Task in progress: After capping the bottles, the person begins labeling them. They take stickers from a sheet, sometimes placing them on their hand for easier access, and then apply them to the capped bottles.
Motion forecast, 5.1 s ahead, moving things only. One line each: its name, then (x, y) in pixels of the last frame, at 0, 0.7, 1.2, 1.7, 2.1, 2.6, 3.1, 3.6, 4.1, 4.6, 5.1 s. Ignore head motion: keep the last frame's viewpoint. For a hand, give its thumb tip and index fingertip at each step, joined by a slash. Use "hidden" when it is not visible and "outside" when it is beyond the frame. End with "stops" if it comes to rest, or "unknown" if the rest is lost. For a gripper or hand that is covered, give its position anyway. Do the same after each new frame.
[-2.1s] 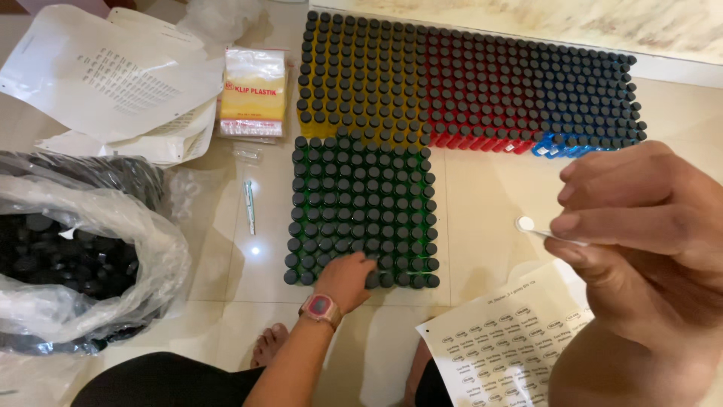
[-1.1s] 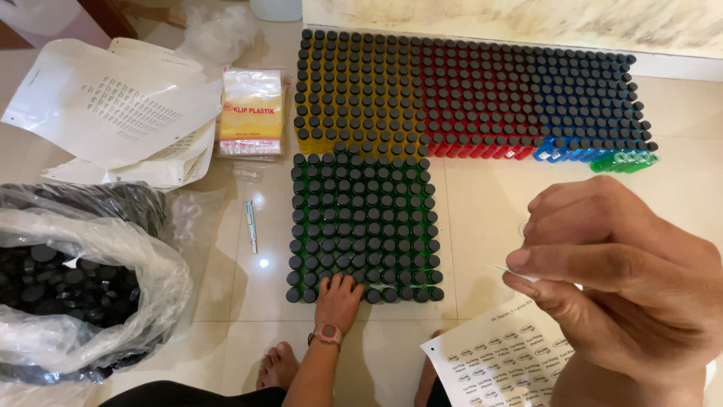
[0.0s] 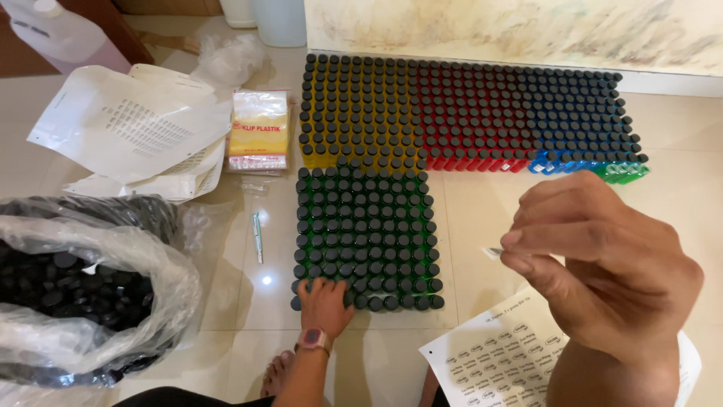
small green bottle with black cap: hidden (349, 258) (338, 231) (343, 217) (346, 220) (346, 219) (344, 219) (344, 219) (345, 219) (351, 223) (358, 218)
small white label sticker: (496, 252) (386, 266) (374, 247) (360, 242) (357, 240) (356, 239) (355, 238) (354, 237) (357, 238) (354, 242) (365, 237)
left hand: (352, 306)/(346, 293) (344, 237)/(351, 203) (318, 207)/(338, 177) (324, 196)/(338, 168) (330, 198)/(343, 170) (331, 197)/(343, 170) (329, 197)/(341, 170) (327, 200)/(340, 171) (330, 201)/(341, 170) (326, 205)/(349, 172) (354, 211)/(351, 157)
right hand: (509, 258)/(514, 247) (396, 260)/(390, 253) (376, 251)/(383, 245) (364, 240)/(367, 241) (361, 239)/(364, 241) (360, 237)/(363, 239) (360, 237)/(363, 238) (359, 236)/(364, 239) (354, 240)/(370, 243) (354, 245)/(373, 214) (376, 218)/(379, 208)

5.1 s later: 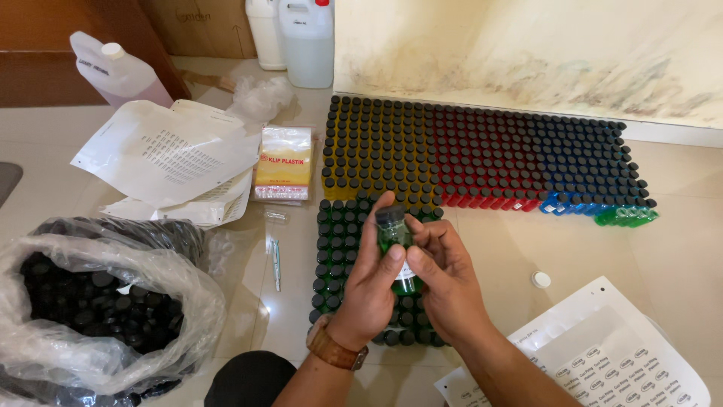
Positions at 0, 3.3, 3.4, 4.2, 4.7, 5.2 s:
white printed sticker sheet: (604, 362) (604, 362) (604, 362) (479, 321) (454, 320) (452, 314)
left hand: (397, 245)/(391, 196) (389, 357)/(391, 358) (397, 349)/(403, 354) (426, 310)/(424, 309) (391, 333)/(401, 323) (410, 357)/(408, 363)

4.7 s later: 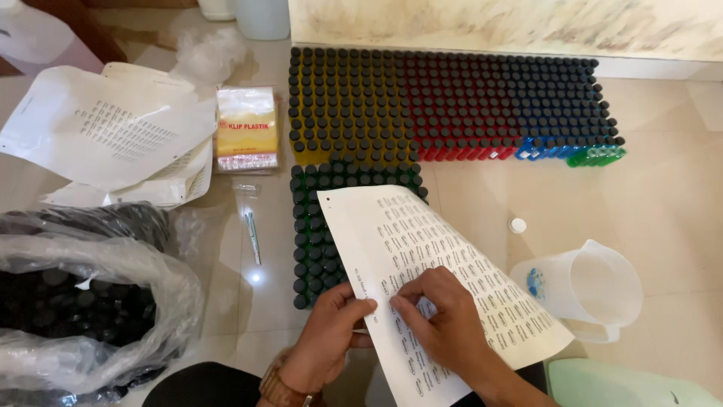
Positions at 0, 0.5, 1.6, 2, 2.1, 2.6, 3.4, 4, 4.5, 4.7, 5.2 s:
white printed sticker sheet: (441, 288) (437, 282) (424, 278) (437, 278) (457, 293) (601, 328) stops
small white label sticker: hidden hidden hidden (445, 277) (459, 257) (406, 209) (448, 230) (414, 245) (428, 239) (430, 242) (442, 239)
left hand: (377, 301)/(386, 289) (398, 323)/(397, 328) (398, 315)/(404, 297) (394, 315)/(414, 295) (401, 329)/(422, 319) (455, 314)/(436, 291) (447, 236)/(444, 225) (419, 250)/(419, 245) (335, 296)/(333, 284) (326, 293)/(327, 294) (338, 305)/(328, 299)
right hand: (395, 301)/(400, 300) (395, 319)/(409, 317) (410, 303)/(411, 308) (453, 277)/(456, 286) (469, 254)/(476, 267) (418, 211)/(419, 224) (456, 233)/(456, 248) (423, 249)/(422, 235) (432, 239)/(431, 233) (434, 242)/(435, 235) (445, 236)/(445, 232)

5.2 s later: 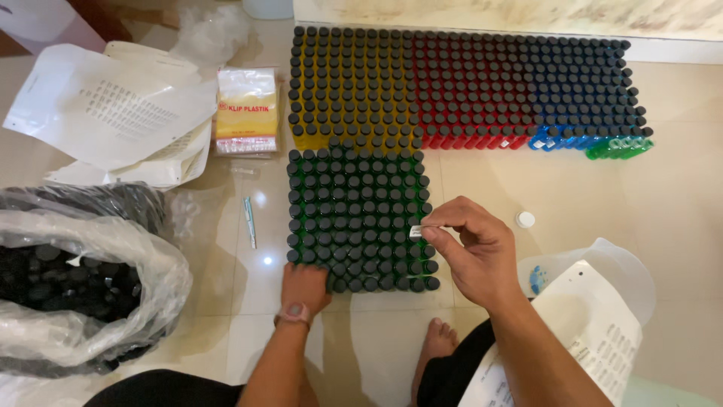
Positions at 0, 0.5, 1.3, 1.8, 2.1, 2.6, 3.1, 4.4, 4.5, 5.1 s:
small green bottle with black cap: hidden (354, 252) (370, 196) (380, 195) (381, 198) (381, 197) (382, 197) (381, 194) (382, 193) (392, 192)
small white label sticker: (419, 231) (382, 185) (404, 207) (389, 211) (385, 210) (383, 209) (384, 209) (388, 205) (389, 203) (391, 209)
left hand: (328, 292)/(318, 285) (336, 256)/(338, 229) (363, 191)/(373, 176) (368, 189)/(377, 178) (366, 196)/(374, 188) (368, 194)/(375, 186) (368, 196)/(375, 188) (390, 201)/(388, 179) (392, 199)/(389, 177) (391, 202)/(396, 173)
right hand: (423, 228)/(423, 224) (365, 272)/(392, 179) (413, 207)/(414, 198) (393, 210)/(410, 159) (389, 209)/(416, 154) (388, 210)/(417, 152) (388, 209)/(416, 152) (389, 210)/(422, 153) (390, 209)/(425, 152) (394, 205)/(412, 164)

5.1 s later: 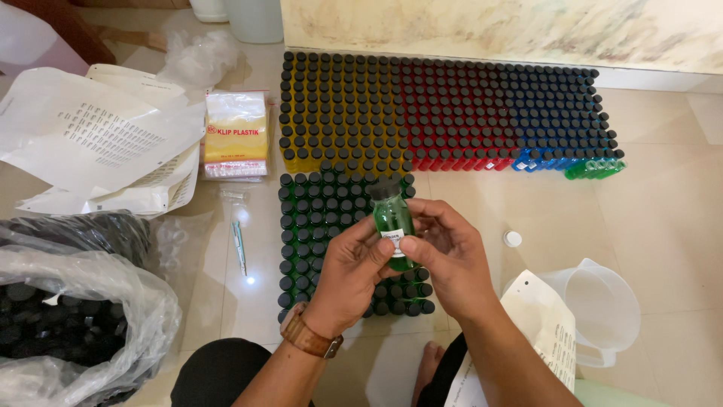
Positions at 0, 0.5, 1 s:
small green bottle with black cap: (393, 226) (375, 231) (313, 336)
left hand: (393, 237)/(396, 207) (380, 249)/(367, 215) (322, 333)/(301, 327)
right hand: (396, 241)/(412, 199) (394, 249)/(400, 206) (387, 258)/(391, 222)

